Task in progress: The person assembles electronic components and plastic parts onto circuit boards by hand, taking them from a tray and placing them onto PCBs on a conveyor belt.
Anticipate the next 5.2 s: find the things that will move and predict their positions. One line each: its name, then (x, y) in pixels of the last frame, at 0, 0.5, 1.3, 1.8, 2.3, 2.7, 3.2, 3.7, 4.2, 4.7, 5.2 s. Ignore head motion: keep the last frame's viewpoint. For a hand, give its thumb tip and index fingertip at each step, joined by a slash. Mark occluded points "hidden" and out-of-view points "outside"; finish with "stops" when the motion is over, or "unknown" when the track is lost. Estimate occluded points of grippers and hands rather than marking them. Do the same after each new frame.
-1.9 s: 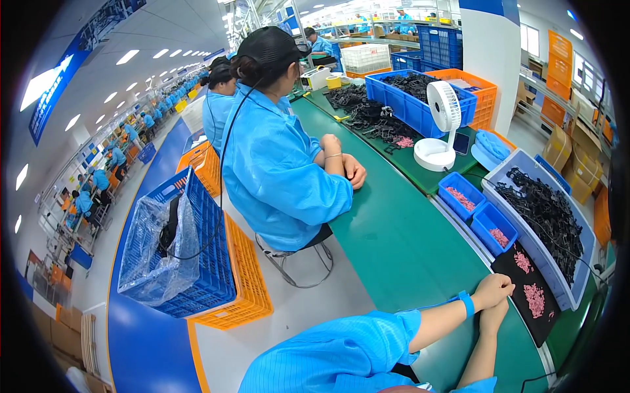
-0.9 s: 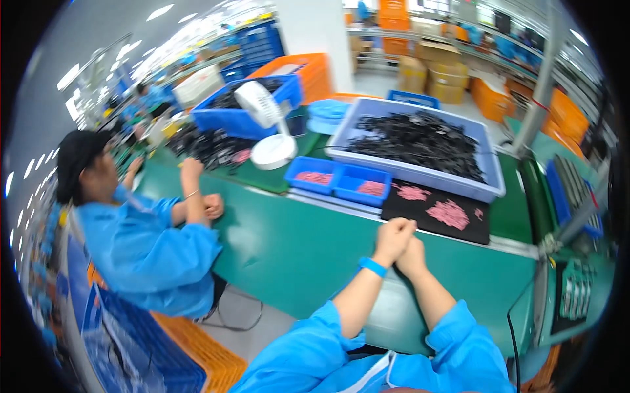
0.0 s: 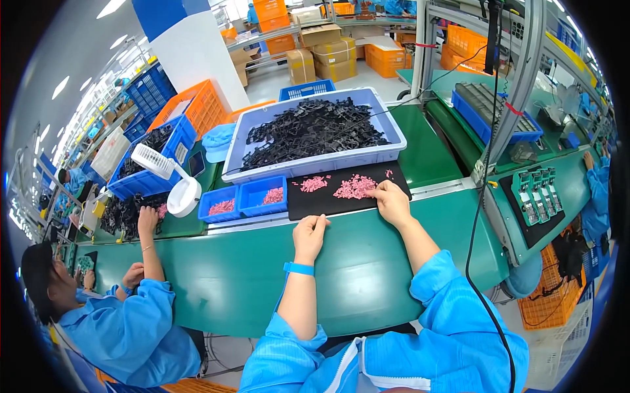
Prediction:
left hand: (323, 217)/(326, 224) (323, 233)/(321, 230) (349, 224)/(346, 221) (366, 201)/(363, 201) (338, 228)/(336, 229) (329, 248)/(328, 249) (329, 249)/(327, 249) (331, 245)/(328, 245) (324, 233)/(321, 234) (322, 233)/(318, 234) (318, 234)/(315, 235)
right hand: (379, 196)/(369, 193) (378, 198)/(372, 197) (372, 199)/(374, 198) (377, 198)/(378, 197) (379, 199)/(380, 199) (376, 197)/(378, 200) (379, 197)/(380, 198) (377, 195)/(379, 196) (413, 197)/(416, 196) (501, 211)/(503, 210) (515, 204)/(516, 203)

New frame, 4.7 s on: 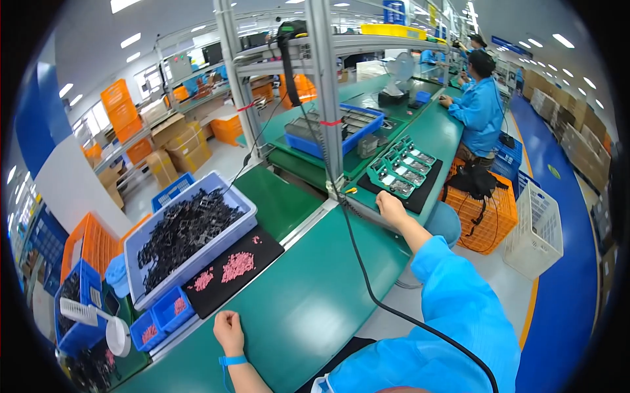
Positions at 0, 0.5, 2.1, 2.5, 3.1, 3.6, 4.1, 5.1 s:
black tray with four green device housings: (402, 172) (410, 161) hidden hidden hidden hidden hidden hidden
left hand: (235, 315)/(233, 317) (233, 317)/(232, 319) (243, 304)/(243, 306) (243, 295)/(241, 295) (237, 289)/(235, 290) (243, 294)/(241, 297) (235, 296)/(235, 300) (235, 296)/(234, 299)
right hand: (376, 203)/(378, 201) (389, 187)/(389, 186) unknown

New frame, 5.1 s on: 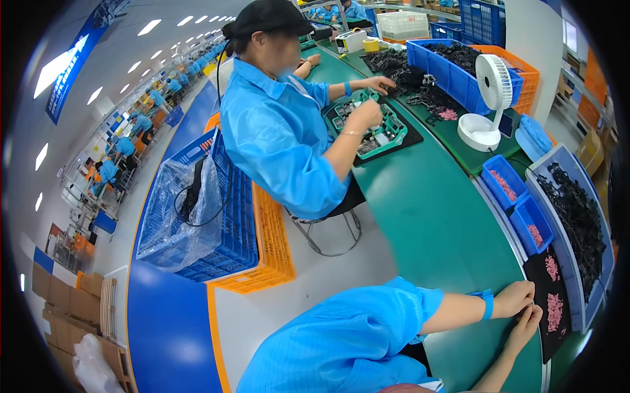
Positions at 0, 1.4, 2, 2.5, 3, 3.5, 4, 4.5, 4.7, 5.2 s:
left hand: (527, 299)/(525, 298) (525, 308)/(523, 307) (527, 306)/(525, 304) (527, 302)/(526, 301) (528, 304)/(526, 302) (527, 309)/(526, 307) (523, 309)/(523, 307) (522, 311)/(520, 308) (521, 313)/(519, 309) (516, 298)/(516, 297)

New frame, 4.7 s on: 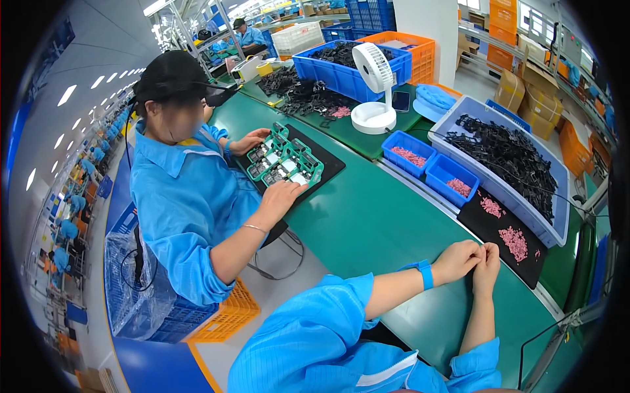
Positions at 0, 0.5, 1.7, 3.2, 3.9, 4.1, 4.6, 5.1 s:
black tray with four green device housings: (287, 162) (287, 162) (287, 162) (390, 263) (439, 302) stops
left hand: (478, 260)/(475, 258) (467, 249)/(466, 248) (471, 256)/(470, 254) (322, 301)/(322, 301) (381, 366)/(383, 367) (374, 368)/(377, 368) (355, 352)/(355, 353) (349, 319)/(348, 315)
right hand: (481, 248)/(481, 250) (478, 251)/(477, 253) (481, 248)/(480, 250) (472, 244)/(473, 244) (502, 260)/(501, 259) (504, 259)/(503, 259) (498, 264)/(500, 262) (494, 265)/(495, 262)

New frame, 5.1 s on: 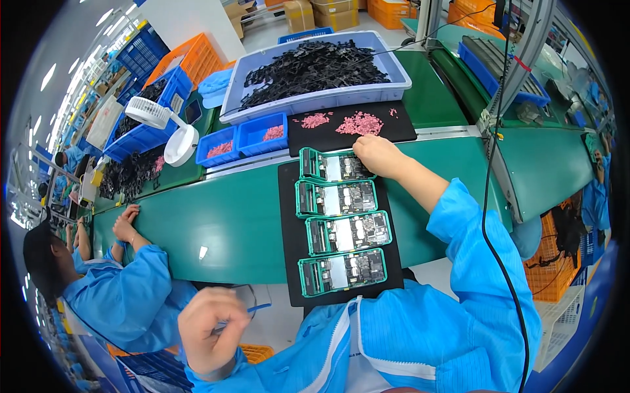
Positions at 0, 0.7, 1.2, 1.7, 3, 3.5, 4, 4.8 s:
left hand: (248, 316)/(242, 315) (343, 187)/(342, 186) (351, 185)/(351, 184) (351, 188)/(349, 188) (334, 135)/(333, 134) (333, 137)/(330, 136) (354, 186)/(353, 184) (344, 201)/(342, 202)
right hand: (362, 155)/(361, 153) (368, 161)/(360, 156) (368, 162)/(359, 154) (367, 163)/(360, 156) (381, 176)/(381, 174) (380, 177)/(381, 176) (381, 174)/(381, 173) (379, 172)/(380, 170)

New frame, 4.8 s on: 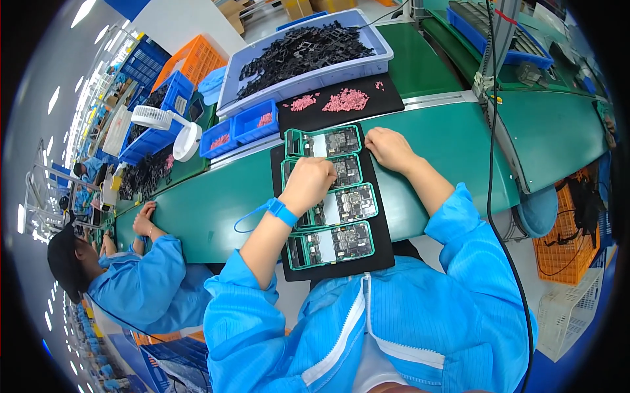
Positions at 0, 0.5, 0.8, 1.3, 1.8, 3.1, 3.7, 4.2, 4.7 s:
left hand: (331, 176)/(330, 177) (295, 142)/(294, 141) (307, 119)/(305, 119) (314, 116)/(314, 116) (306, 113)/(304, 112) (305, 118)/(302, 119) (341, 146)/(340, 146) (339, 148)/(340, 146) (339, 155)/(345, 150)
right hand: (369, 145)/(371, 143) (370, 128)/(372, 128) (373, 108)/(372, 105) (342, 96)/(344, 96) (326, 105)/(326, 103) (324, 120)/(327, 117) (368, 143)/(371, 142) (372, 153)/(371, 151) (369, 148)/(371, 147)

